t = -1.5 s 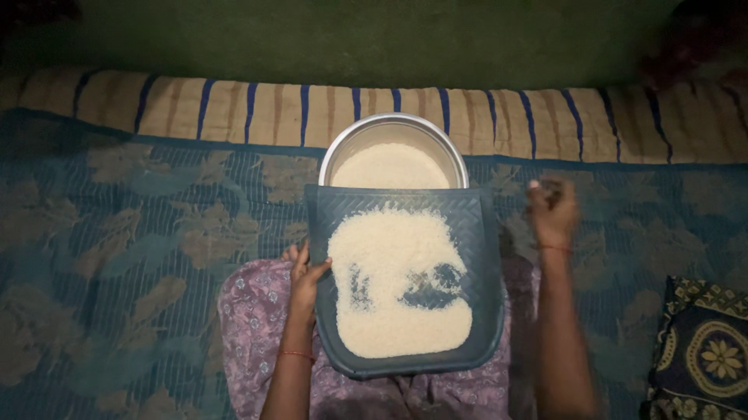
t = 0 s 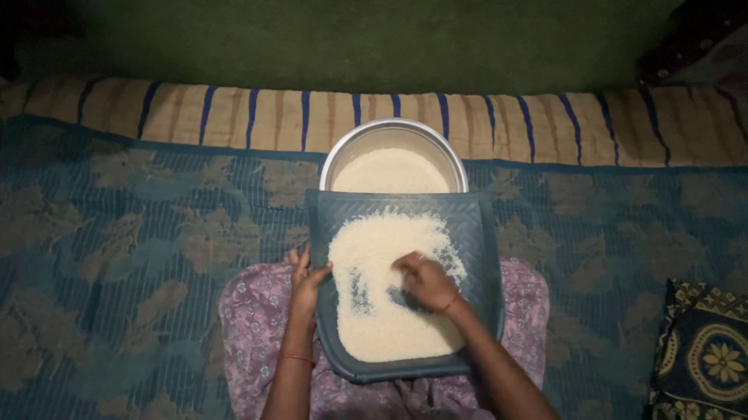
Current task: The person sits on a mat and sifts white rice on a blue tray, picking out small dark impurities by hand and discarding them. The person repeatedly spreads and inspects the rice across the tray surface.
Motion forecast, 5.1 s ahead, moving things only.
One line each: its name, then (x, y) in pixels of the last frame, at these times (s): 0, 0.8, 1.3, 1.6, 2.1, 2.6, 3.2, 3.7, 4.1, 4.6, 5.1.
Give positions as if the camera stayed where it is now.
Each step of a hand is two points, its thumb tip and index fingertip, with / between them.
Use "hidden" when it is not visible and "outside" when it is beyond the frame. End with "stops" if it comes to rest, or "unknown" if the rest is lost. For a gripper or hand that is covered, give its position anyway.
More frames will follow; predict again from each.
right hand: (407, 273)/(397, 268) (432, 232)/(425, 233) (436, 240)/(420, 241) (431, 251)/(427, 249) (505, 210)/(517, 201) (433, 243)/(433, 237) (452, 249)/(439, 245) (444, 255)/(432, 252) (441, 261)/(432, 251) (457, 248)/(457, 238) (444, 276)/(439, 272)

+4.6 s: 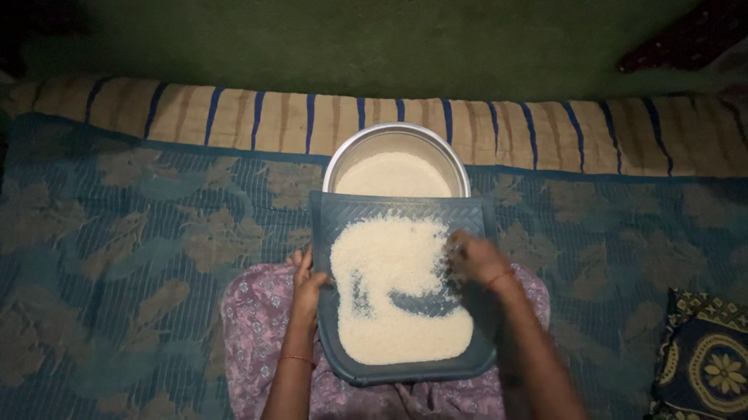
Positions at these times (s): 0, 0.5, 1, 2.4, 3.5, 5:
right hand: (458, 250)/(458, 240) (444, 278)/(439, 274) (395, 265)/(388, 250) (369, 320)/(351, 320) (387, 260)/(376, 243) (374, 324)/(359, 322)

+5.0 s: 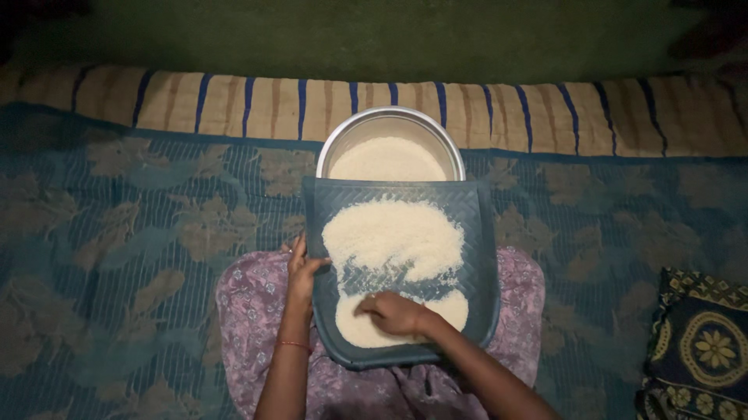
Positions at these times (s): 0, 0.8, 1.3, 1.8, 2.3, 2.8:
right hand: (370, 312)/(355, 310) (381, 315)/(370, 316) (386, 255)/(381, 239) (384, 312)/(374, 311) (415, 256)/(411, 245) (386, 299)/(376, 291)

